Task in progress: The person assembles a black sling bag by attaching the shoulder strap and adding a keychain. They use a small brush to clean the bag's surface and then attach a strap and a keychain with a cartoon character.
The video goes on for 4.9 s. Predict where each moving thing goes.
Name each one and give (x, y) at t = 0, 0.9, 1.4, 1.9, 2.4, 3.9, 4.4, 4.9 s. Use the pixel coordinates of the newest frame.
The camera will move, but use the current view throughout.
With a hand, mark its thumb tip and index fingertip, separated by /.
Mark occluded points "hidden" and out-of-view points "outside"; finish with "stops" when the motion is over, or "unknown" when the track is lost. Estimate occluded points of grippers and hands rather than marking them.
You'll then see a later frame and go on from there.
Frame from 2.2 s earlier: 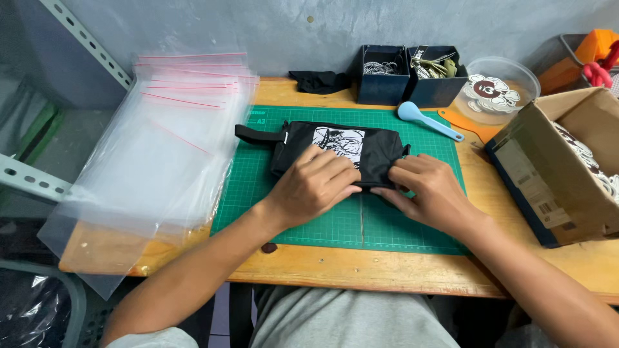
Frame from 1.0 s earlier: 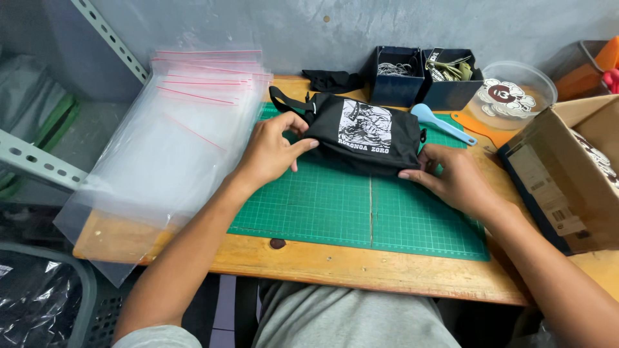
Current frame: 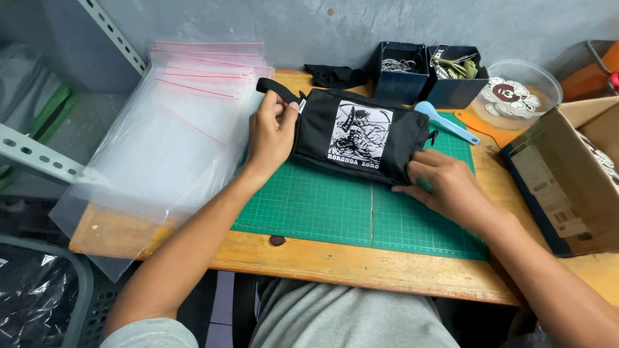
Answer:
black sling bag with white print: (359, 136) (377, 122) (364, 128) (372, 130) (370, 133) (368, 124) (373, 124) (368, 130)
left hand: (293, 106)/(288, 109) (304, 112)/(301, 124) (257, 85)/(266, 63) (310, 110)/(288, 57) (313, 126)/(286, 50) (308, 122)/(272, 39) (305, 117)/(273, 44) (327, 125)/(276, 54)
right hand: (396, 189)/(419, 185) (463, 124)/(452, 112) (447, 140)/(444, 133) (455, 134)/(452, 132) (435, 156)/(442, 159) (438, 145)/(441, 139) (448, 123)/(445, 127) (431, 135)/(440, 139)

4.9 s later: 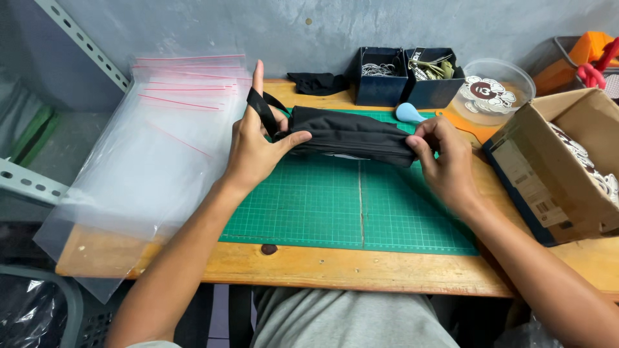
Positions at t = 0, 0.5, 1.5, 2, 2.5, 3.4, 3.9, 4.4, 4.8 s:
black sling bag with white print: (350, 135) (348, 134) (366, 126) (363, 126) (339, 122) (350, 133) (345, 131) (344, 131) (333, 129)
left hand: (309, 132)/(254, 66) (305, 127)/(255, 67) (312, 141)/(268, 80) (313, 148)/(279, 86) (264, 114)/(239, 64) (323, 151)/(281, 81) (318, 149)/(281, 84) (312, 141)/(271, 79) (290, 122)/(241, 68)
right hand: (411, 136)/(420, 140) (396, 154)/(412, 145) (343, 171)/(348, 170) (319, 163)/(322, 157) (418, 116)/(423, 118) (355, 165)/(358, 158) (329, 160)/(341, 155) (332, 158)/(336, 149) (452, 113)/(438, 92)

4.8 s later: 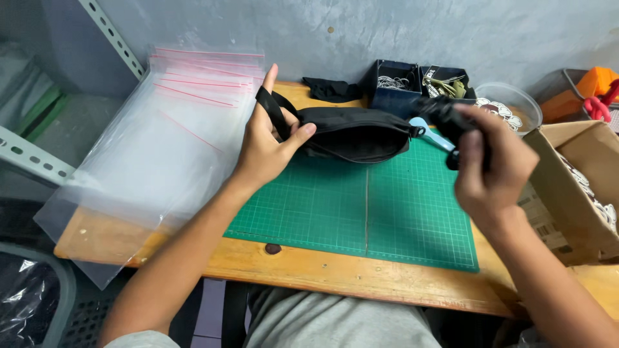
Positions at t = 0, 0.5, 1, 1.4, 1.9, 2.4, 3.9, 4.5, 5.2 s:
black sling bag with white print: (353, 135) (342, 149) (349, 150) (345, 149) (350, 149) (353, 142) (333, 142) stops
small light blue brush: (433, 136) (433, 136) (446, 135) (467, 111) (439, 151) (479, 138) (421, 148) (426, 160) (427, 182)
black shoulder strap with clips: (455, 128) (454, 144) (495, 167) stops
left hand: (311, 125)/(270, 67) (276, 107)/(280, 91) (285, 103)/(276, 112) (285, 124)/(285, 99) (336, 142)/(312, 146) (365, 177)/(384, 182) (365, 168)/(369, 168) (363, 161)/(369, 160) (375, 168)/(383, 161)
right hand: (474, 131)/(462, 110) (435, 150)/(439, 138) (447, 149)/(445, 143) (439, 143)/(439, 128) (415, 162)/(411, 151) (413, 150)/(418, 165) (397, 158)/(393, 165) (392, 173)/(394, 188) (375, 177)/(382, 174)

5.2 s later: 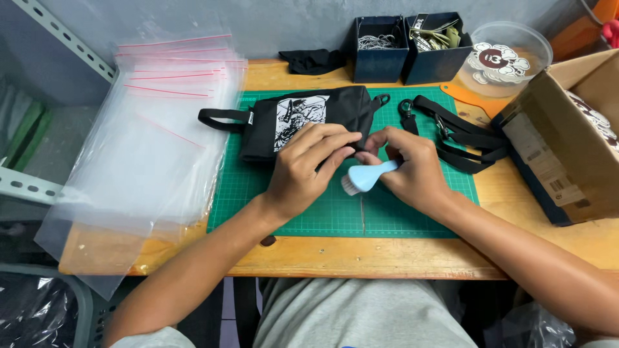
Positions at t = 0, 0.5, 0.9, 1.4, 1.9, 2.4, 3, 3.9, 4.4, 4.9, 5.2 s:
black sling bag with white print: (306, 122) (321, 110) (337, 102) (357, 97) (352, 92) (350, 100) (356, 123) (333, 134) (342, 128) stops
small light blue brush: (377, 172) (400, 126) (425, 95) (355, 144) (376, 127) (453, 70) (349, 164) (316, 128) (333, 98) (337, 94) (404, 68)
left hand: (351, 146)/(358, 138) (332, 139)/(326, 135) (296, 134)/(279, 127) (314, 128)/(303, 127) (305, 119)/(295, 122) (310, 125)/(294, 135) (281, 169)/(275, 135) (279, 136)/(278, 119) (279, 117)/(278, 125) (276, 111)/(288, 142) (277, 116)/(283, 154)
right hand: (358, 153)/(365, 149) (390, 130)/(389, 119) (402, 101)/(411, 101) (362, 152)/(355, 142) (381, 133)/(379, 127) (461, 79)/(459, 82) (359, 166)/(351, 160) (324, 129)/(316, 121) (344, 105)/(338, 94) (346, 101)/(341, 88) (410, 75)/(410, 64)

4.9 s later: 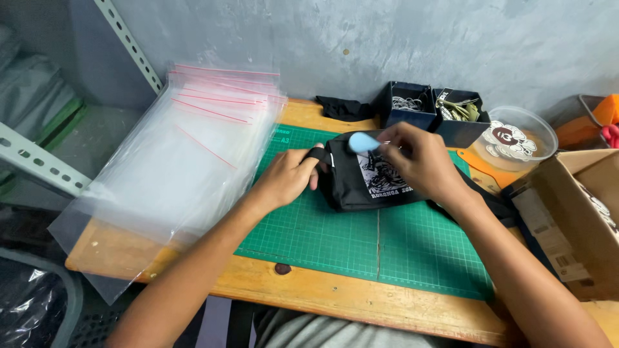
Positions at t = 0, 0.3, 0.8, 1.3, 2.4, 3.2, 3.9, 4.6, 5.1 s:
black sling bag with white print: (379, 171) (381, 175) (381, 174) (375, 173) (386, 163) (370, 160) (369, 172) (374, 174) (367, 179)
small light blue brush: (375, 144) (438, 132) (442, 155) (446, 175) (392, 200) (483, 141) (339, 230) (329, 242) (394, 182)
left hand: (322, 149)/(324, 178) (320, 154)/(317, 189) (319, 155)/(313, 190) (311, 158)/(304, 187) (338, 172)/(333, 176) (312, 144)/(315, 146) (324, 161)/(317, 151) (329, 160)/(320, 158) (318, 159)/(319, 166)
right hand: (383, 152)/(380, 140) (440, 140)/(440, 130) (444, 161)/(440, 154) (446, 181)/(442, 174) (381, 203)/(374, 197) (454, 149)/(453, 136) (346, 227)/(334, 224) (341, 238)/(332, 236) (404, 183)/(397, 175)

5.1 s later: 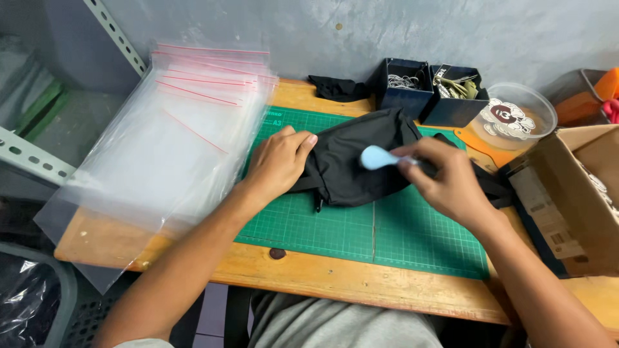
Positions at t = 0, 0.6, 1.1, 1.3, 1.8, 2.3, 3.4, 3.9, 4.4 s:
black sling bag with white print: (363, 159) (363, 186) (355, 171) (355, 171) (360, 166) (368, 138) (350, 165) (339, 170) (330, 169)
small light blue brush: (389, 159) (401, 147) (457, 127) (418, 161) (441, 133) (461, 135) stops
black shoulder strap with clips: (484, 179) (484, 179) (484, 179) (484, 179) (484, 179) (484, 179) (484, 179) (484, 179) (498, 172)
left hand: (311, 140)/(312, 148) (311, 151)/(319, 151) (307, 144)/(308, 143) (306, 144)/(307, 143) (314, 215)/(314, 176) (326, 139)/(320, 135) (285, 142)/(273, 145) (293, 128)/(279, 144) (285, 141)/(296, 122)
right hand: (400, 163)/(393, 154) (406, 156)/(393, 143) (462, 135)/(446, 125) (428, 159)/(415, 161) (438, 157)/(426, 128) (417, 150)/(413, 122) (409, 163)/(416, 169) (432, 151)/(436, 162) (424, 179)/(422, 168)

